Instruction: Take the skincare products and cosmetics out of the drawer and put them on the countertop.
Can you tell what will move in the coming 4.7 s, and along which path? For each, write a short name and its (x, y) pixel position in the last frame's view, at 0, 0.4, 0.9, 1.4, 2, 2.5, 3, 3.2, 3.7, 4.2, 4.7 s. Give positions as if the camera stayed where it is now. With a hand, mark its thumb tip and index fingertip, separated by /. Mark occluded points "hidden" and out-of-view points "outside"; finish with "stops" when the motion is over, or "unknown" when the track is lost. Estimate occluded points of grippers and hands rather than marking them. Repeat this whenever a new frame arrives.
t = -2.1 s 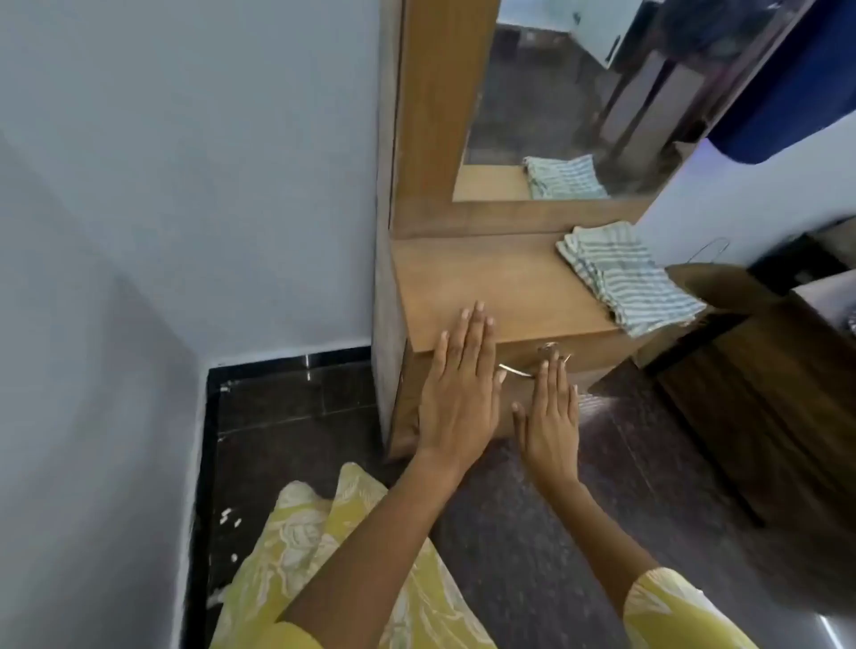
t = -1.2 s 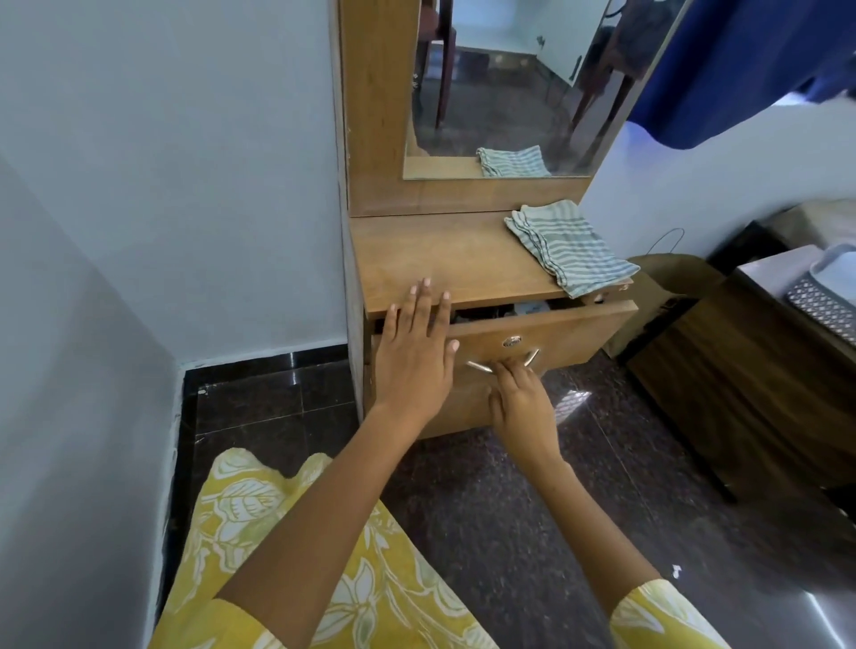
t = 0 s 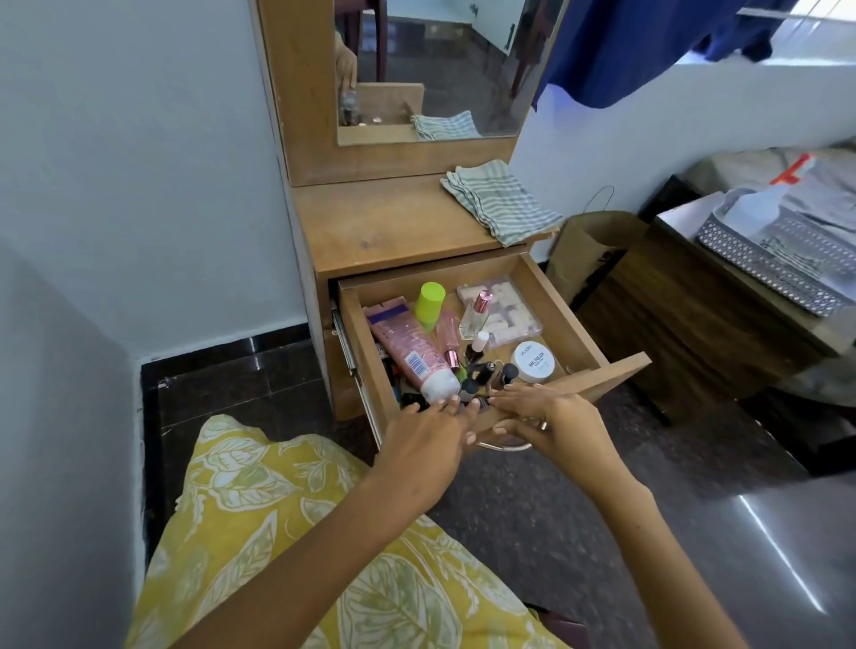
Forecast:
pink Vaseline lotion tube: (408, 348) (408, 348) (400, 331) (418, 322) (332, 163) (319, 126) stops
pink bottle with white cap: hidden hidden hidden (387, 316) (387, 316) (387, 316) (387, 316) (376, 315) (385, 316) (378, 186) (356, 158)
left hand: (471, 416)/(482, 375) (472, 414)/(479, 376) (398, 350)/(407, 338) (397, 336)/(392, 312) (353, 220)/(313, 178) (328, 184)/(296, 145) (350, 296)/(346, 256) (346, 303)/(341, 253) (337, 304)/(337, 245) (360, 294)/(345, 241) (345, 300)/(346, 241)
right hand: (493, 426)/(486, 398) (491, 421)/(487, 397) (407, 355)/(423, 340) (412, 367)/(433, 324) (353, 219)/(358, 186) (336, 189)/(343, 163) (402, 310)/(395, 309) (396, 326)/(393, 325) (393, 321)/(406, 324) (364, 203)/(383, 189) (355, 183)/(364, 175)

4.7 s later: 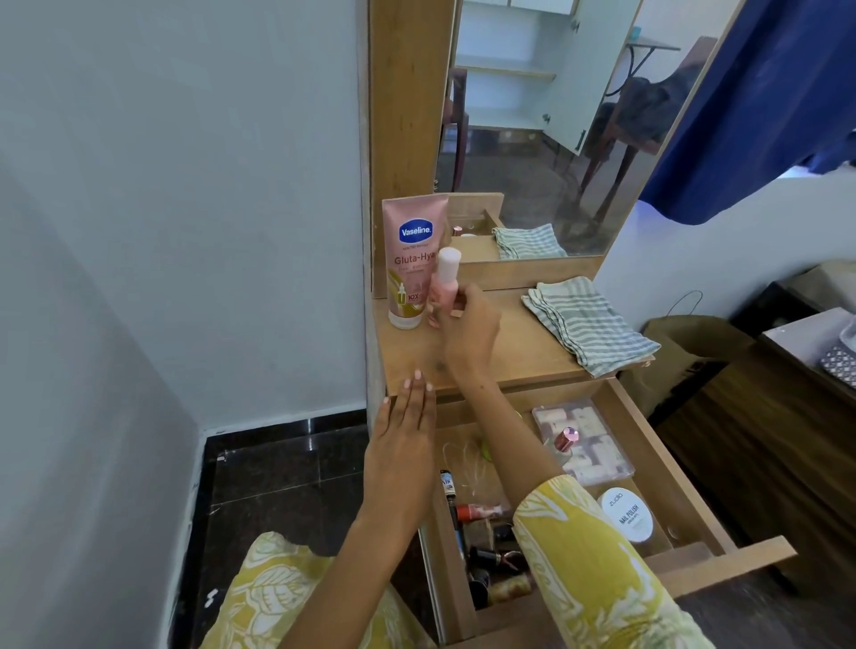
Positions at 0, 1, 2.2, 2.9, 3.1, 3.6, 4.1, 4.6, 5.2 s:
lime green bottle: (505, 437) (503, 430) (470, 295) stops
small black dropper bottle: (448, 488) (448, 488) (448, 488) (448, 488) (463, 497) (471, 497) (474, 354) (435, 322) (436, 322)
left hand: (415, 428)/(424, 369) (421, 429)/(426, 368) (449, 425)/(433, 370) (449, 424)/(436, 374) (446, 423)/(434, 373) stops
right hand: (437, 303)/(447, 295) (493, 440)/(515, 420) (465, 319)/(479, 307) (469, 490)/(438, 470) (473, 485)/(452, 476) (478, 488)/(460, 467) (463, 356)/(474, 345) (435, 343)/(454, 324) (489, 509)/(466, 496)

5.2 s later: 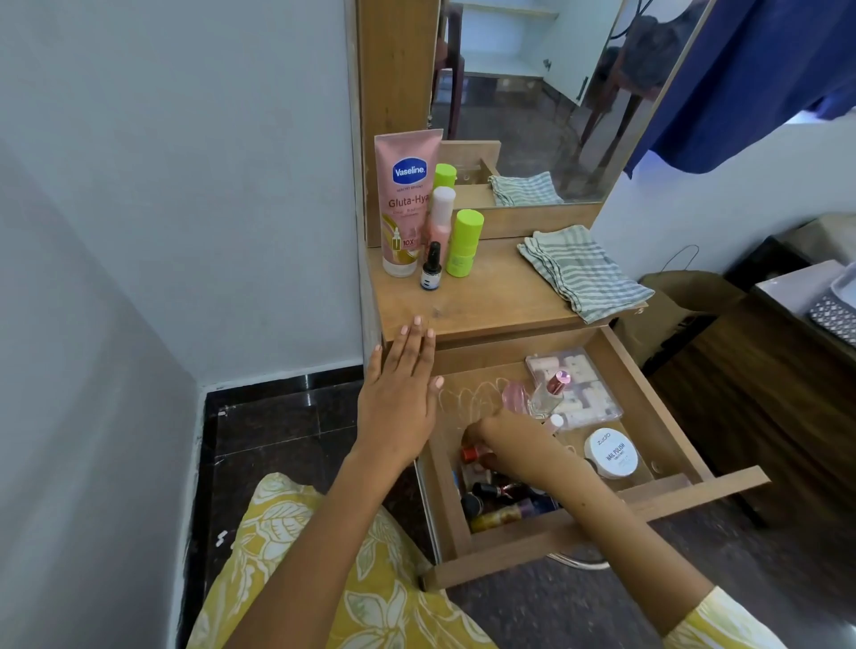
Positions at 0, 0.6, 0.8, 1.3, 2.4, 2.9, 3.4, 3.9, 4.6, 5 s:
pink and red lip balm: (475, 452) (474, 340) (471, 307) (455, 269) stops
clear perfume bottle with rose cap: (548, 395) (548, 395) (548, 395) (548, 395) (548, 385) (462, 347) (389, 272) (396, 266) stops
pink perfume bottle with rose cap: (515, 399) (515, 399) (515, 399) (515, 399) (515, 399) (515, 399) (515, 399) (508, 405) (458, 310) (419, 292)
left hand: (436, 368)/(426, 320) (436, 369)/(426, 320) (436, 369)/(425, 320) (435, 369)/(425, 320) (456, 371)/(432, 320) (463, 368)/(452, 330) (397, 287)/(382, 261) stops
right hand: (483, 448)/(461, 437) (469, 343)/(465, 338) (455, 315)/(470, 301) (450, 270)/(457, 283) (535, 394)/(545, 393) (457, 363)/(472, 329) (488, 372)/(497, 356) (503, 407)/(515, 387) (458, 308)/(463, 288) (419, 263)/(432, 236)

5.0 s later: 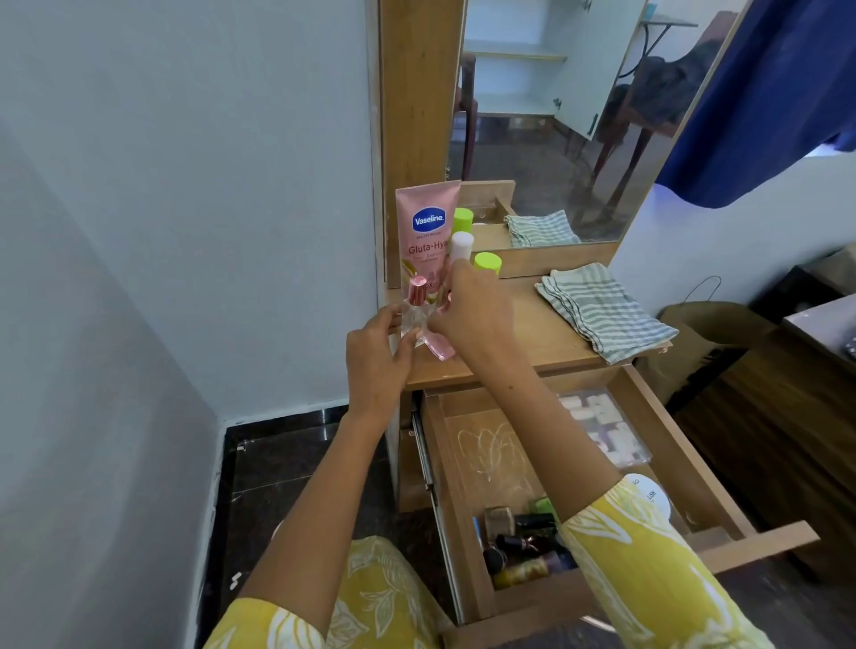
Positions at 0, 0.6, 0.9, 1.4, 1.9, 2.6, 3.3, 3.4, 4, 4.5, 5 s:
pink perfume bottle with rose cap: (440, 340) (446, 320) stops
beige nail polish with black cap: (507, 522) (507, 522) (507, 522) (496, 523) (488, 466) (422, 342) stops
dark red nail polish with black cap: (520, 545) (520, 545) (520, 545) (520, 545) (520, 545) (520, 545) (498, 512) (501, 491) (475, 335) stops
left hand: (420, 326)/(406, 303) (422, 327)/(407, 302) (417, 339)/(401, 313) (446, 421)/(434, 386) (469, 452)/(476, 410) (432, 353)/(415, 335) (448, 412)/(444, 377) (449, 419)/(445, 382) (441, 432)/(437, 387) (437, 430)/(438, 385) (440, 425)/(441, 380)
right hand: (438, 307)/(451, 280) (442, 312)/(462, 304) (444, 319)/(469, 300) (505, 507)/(491, 492) (492, 470)/(489, 459) (477, 404)/(481, 392) (493, 506)/(503, 496) (486, 492)/(495, 485) (473, 339)/(478, 324) (492, 505)/(471, 487) (490, 536)/(486, 509)

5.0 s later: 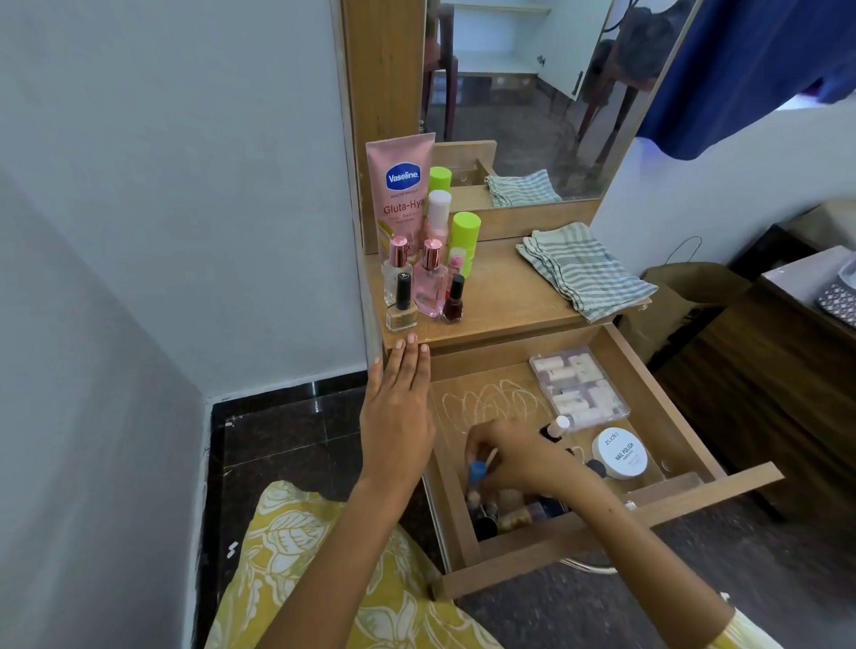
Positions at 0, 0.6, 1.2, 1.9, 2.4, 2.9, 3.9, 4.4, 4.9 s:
blue lip balm: (476, 479) (493, 301) (478, 296) stops
small glitter bottle with dark cap: (484, 522) (484, 522) (484, 522) (483, 512) (477, 353) (432, 332) (431, 311) stops
yellow lip balm: (519, 517) (519, 517) (519, 517) (519, 517) (519, 517) (519, 517) (519, 517) (484, 495) (485, 313)
right hand: (474, 491)/(469, 467) (497, 304)/(487, 300) (468, 316)/(483, 301) (503, 497)/(462, 502) (470, 366)/(471, 348) (432, 332)/(441, 318) (489, 424)/(478, 415) (498, 488)/(476, 478) (478, 311)/(489, 300)

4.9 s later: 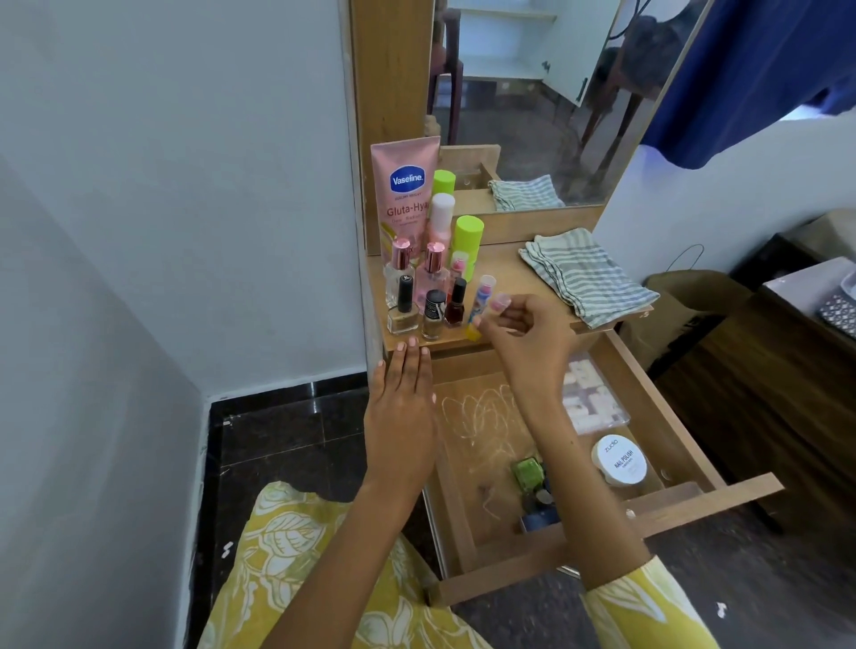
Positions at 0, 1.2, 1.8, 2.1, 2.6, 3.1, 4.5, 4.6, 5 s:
yellow lip balm: (487, 317) (455, 309) stops
dark nail polish with white cap: hidden (548, 439) (511, 302) (499, 293) (479, 270) stops
green nail polish with black cap: (530, 472) (530, 472) (530, 472) (530, 472) (530, 472) (522, 472) (498, 293) stops
right hand: (479, 315)/(490, 305) (549, 440)/(545, 422) (515, 297)/(523, 274) (504, 301)/(506, 288) (533, 330)/(521, 316) (528, 468)/(529, 449) (493, 309)/(504, 293) (497, 312)/(504, 292) (520, 418)/(508, 408)

